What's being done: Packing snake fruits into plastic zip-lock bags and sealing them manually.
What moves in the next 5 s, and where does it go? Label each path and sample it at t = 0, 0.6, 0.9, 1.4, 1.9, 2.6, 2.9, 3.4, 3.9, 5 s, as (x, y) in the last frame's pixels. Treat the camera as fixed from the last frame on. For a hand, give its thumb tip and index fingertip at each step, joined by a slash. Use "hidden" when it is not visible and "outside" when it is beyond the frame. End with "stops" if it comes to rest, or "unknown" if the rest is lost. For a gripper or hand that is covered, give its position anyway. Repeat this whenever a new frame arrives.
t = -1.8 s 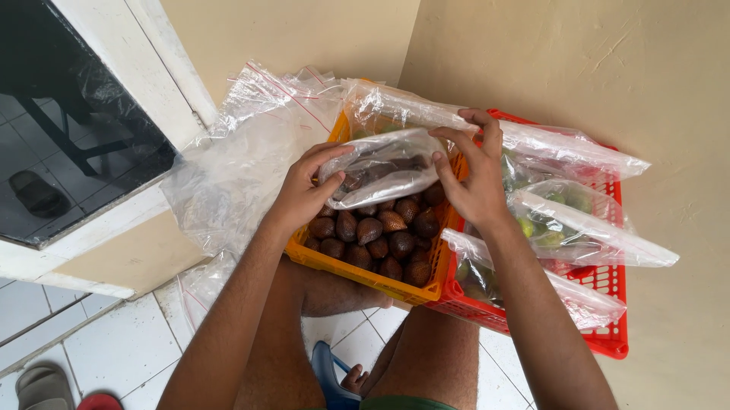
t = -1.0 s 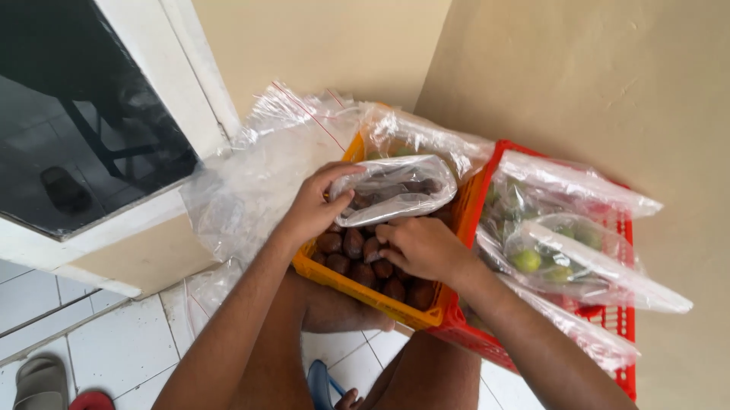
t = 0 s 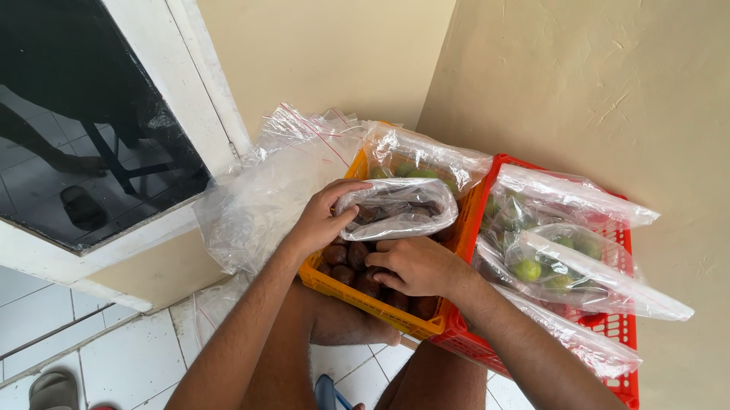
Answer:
brown snake fruit: (378, 273) (377, 201) (380, 219) (364, 218) (370, 215) (364, 215) (364, 215) (364, 215) (364, 215) hidden
left hand: (356, 210)/(371, 185) (357, 210)/(373, 182) (351, 202)/(362, 164) (354, 210)/(367, 169) (354, 219)/(370, 177) (355, 214)/(368, 176) (354, 213)/(370, 181) (358, 208)/(372, 187) (357, 206)/(368, 188) (356, 208)/(369, 180)
right hand: (374, 276)/(380, 272) (385, 204)/(375, 190) (379, 229)/(380, 217) (365, 228)/(359, 207) (366, 212)/(364, 203) (383, 206)/(374, 198) (401, 218)/(393, 215) (392, 288)/(386, 281) (384, 292)/(371, 268) (388, 196)/(381, 174)

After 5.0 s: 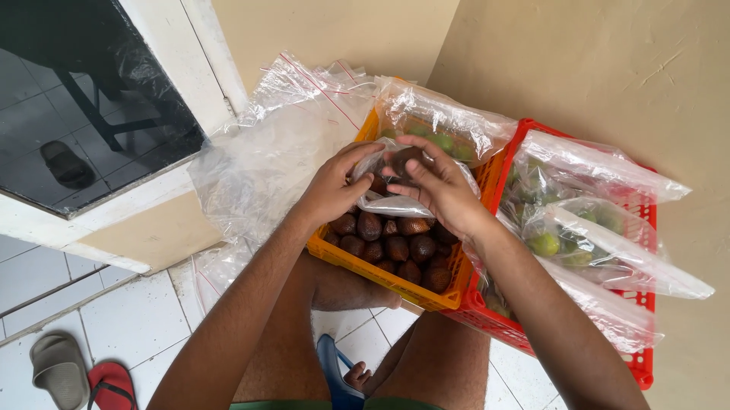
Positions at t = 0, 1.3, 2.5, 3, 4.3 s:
brown snake fruit: (407, 163) (377, 196) stops
left hand: (370, 176)/(384, 144) (364, 190)/(389, 150) (366, 184)/(390, 145) (369, 177)/(387, 146) (355, 161)/(355, 144)
right hand: (407, 163)/(398, 139) (379, 204)/(369, 184) (382, 206)/(377, 183) (483, 145)/(478, 131) (458, 174)/(448, 166)

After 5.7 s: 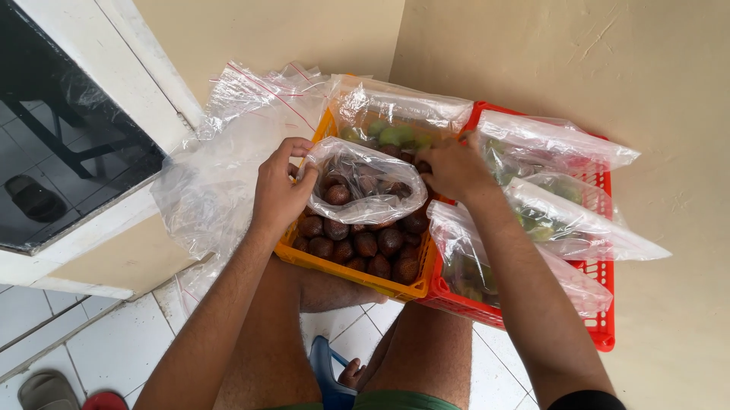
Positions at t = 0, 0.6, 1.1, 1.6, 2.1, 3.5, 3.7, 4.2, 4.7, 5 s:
brown snake fruit: hidden hidden hidden (415, 133) (415, 129) (357, 174) (355, 176) (353, 175) stops
left hand: (308, 166)/(309, 149) (306, 164)/(307, 147) (308, 166)/(308, 148) (309, 169)/(310, 150) (308, 167)/(310, 151) (321, 188)/(340, 148) (325, 191)/(341, 144) (323, 190)/(336, 142) stops
right hand: (423, 177)/(419, 164) (422, 163)/(420, 171) (421, 168)/(420, 159) (411, 138)/(400, 127) (411, 136)/(403, 114) (362, 184)/(355, 165) (360, 188)/(352, 169) (354, 187)/(342, 165) (353, 202)/(336, 177) (345, 198)/(338, 183)

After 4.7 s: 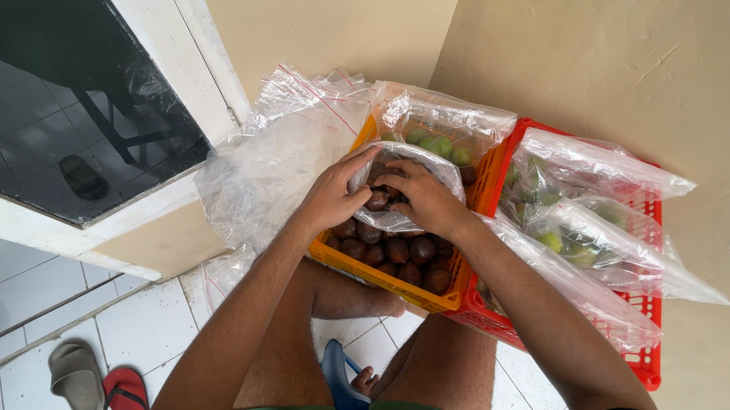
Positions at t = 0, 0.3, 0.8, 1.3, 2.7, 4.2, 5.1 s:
right hand: (390, 207)/(376, 181) (383, 203)/(377, 188) (379, 208)/(370, 199) (385, 210)/(373, 193) (405, 192)/(396, 180) (470, 121)/(459, 111) (461, 174)/(464, 178)

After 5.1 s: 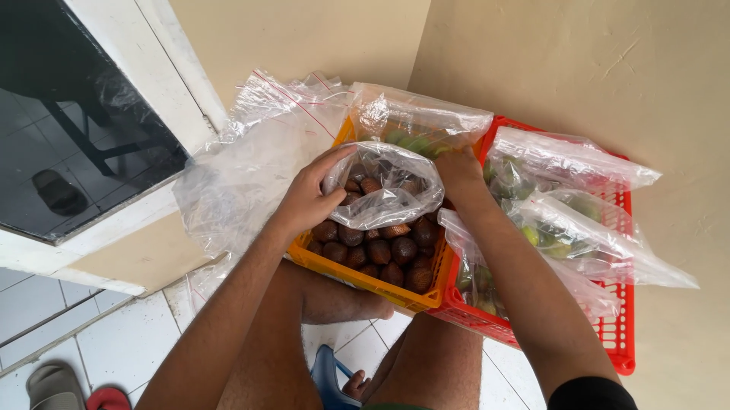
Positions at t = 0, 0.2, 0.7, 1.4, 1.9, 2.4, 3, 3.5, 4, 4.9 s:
brown snake fruit: hidden (431, 143) (360, 184) (374, 202) (374, 205) (372, 202) (378, 206) stops
left hand: (336, 195)/(357, 149) (335, 195)/(357, 149) (336, 194)/(354, 149) (339, 198)/(357, 149) (338, 198)/(357, 150) (337, 199)/(357, 149) (334, 194)/(354, 147) (328, 185)/(353, 167) (329, 184)/(353, 166) (330, 184)/(353, 158)
right hand: (441, 173)/(443, 177) (426, 161)/(431, 139) (368, 195)/(356, 163) (378, 215)/(370, 192) (382, 216)/(372, 195) (374, 216)/(364, 194) (427, 142)/(415, 125) (428, 198)/(430, 180) (419, 194)/(417, 187) (395, 195)/(390, 173)

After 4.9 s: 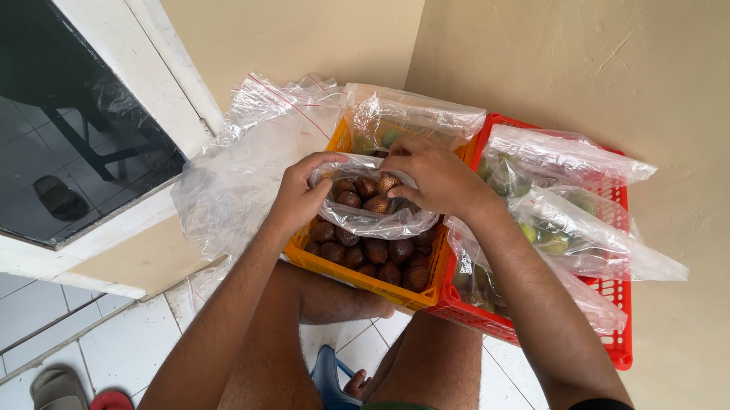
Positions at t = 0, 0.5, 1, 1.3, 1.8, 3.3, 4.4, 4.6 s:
clear zip-lock bag of snake fruits: (372, 198) (372, 188) (369, 191) (370, 191) (369, 191) (375, 184) (386, 181) (381, 180)
left hand: (325, 184)/(347, 158) (327, 188)/(345, 145) (328, 191)/(347, 146) (327, 190)/(348, 146) (328, 190)/(347, 144) (328, 184)/(339, 142) (313, 169)/(309, 171) (315, 156)/(306, 133)
right hand: (389, 193)/(383, 172) (405, 186)/(395, 167) (388, 193)/(384, 186) (393, 201)/(381, 183) (374, 195)/(369, 191) (420, 168)/(419, 164) (450, 166)/(446, 158) (442, 166)/(432, 153)

